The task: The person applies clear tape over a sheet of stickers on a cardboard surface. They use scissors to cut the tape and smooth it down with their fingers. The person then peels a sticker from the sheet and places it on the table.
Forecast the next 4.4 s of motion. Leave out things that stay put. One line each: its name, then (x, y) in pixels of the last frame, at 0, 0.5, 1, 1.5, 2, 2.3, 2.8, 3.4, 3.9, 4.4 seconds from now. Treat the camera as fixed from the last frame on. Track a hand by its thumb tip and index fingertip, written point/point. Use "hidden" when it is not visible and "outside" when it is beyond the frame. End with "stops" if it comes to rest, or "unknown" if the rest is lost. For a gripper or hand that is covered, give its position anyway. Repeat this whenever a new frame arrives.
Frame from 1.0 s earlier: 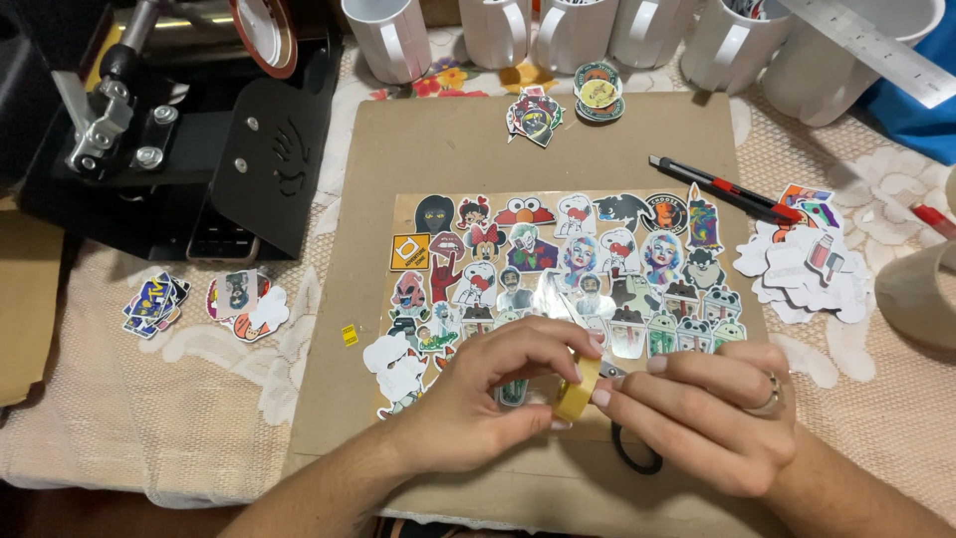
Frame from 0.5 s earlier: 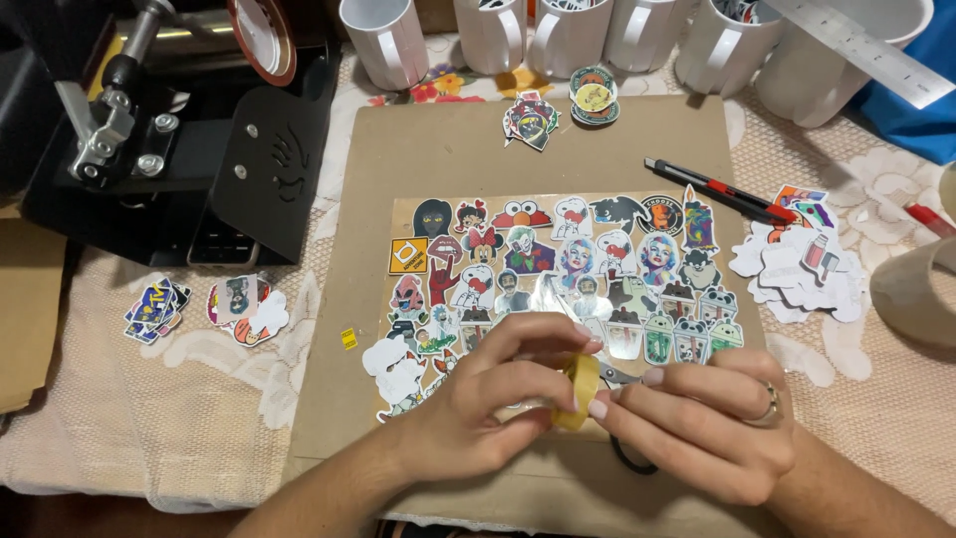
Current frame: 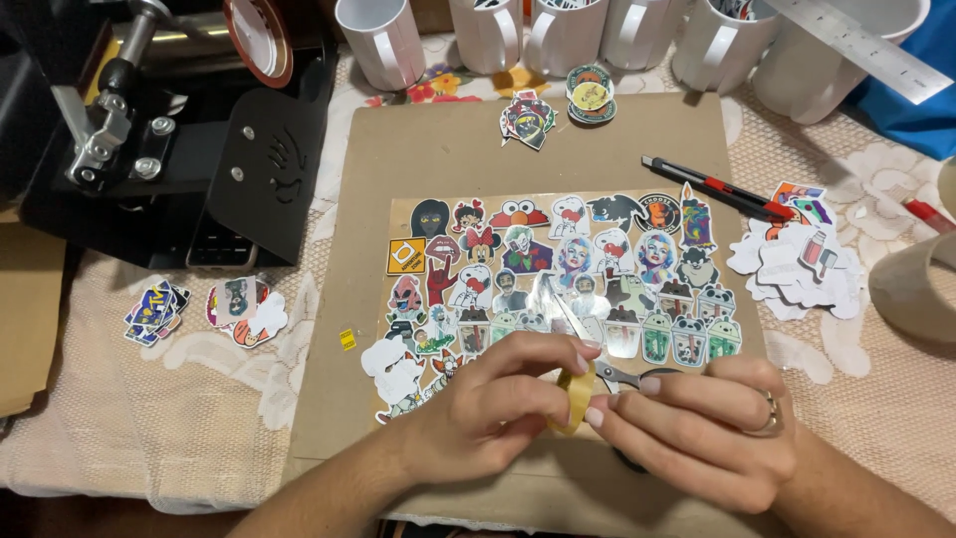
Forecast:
left hand: (547, 397)/(565, 415) (549, 403)/(570, 422) (548, 405)/(575, 417) (544, 403)/(575, 419) (544, 401)/(571, 414) (548, 413)/(575, 416) (545, 415)/(579, 418) (551, 413)/(573, 427) (541, 418)/(577, 433) (546, 415)/(585, 437)
right hand: (630, 417)/(601, 400) (630, 417)/(604, 395) (636, 416)/(604, 389) (633, 408)/(597, 389) (629, 404)/(596, 386) (628, 410)/(595, 394) (626, 409)/(595, 394) (600, 418)/(612, 395) (635, 442)/(607, 424) (641, 446)/(604, 422)

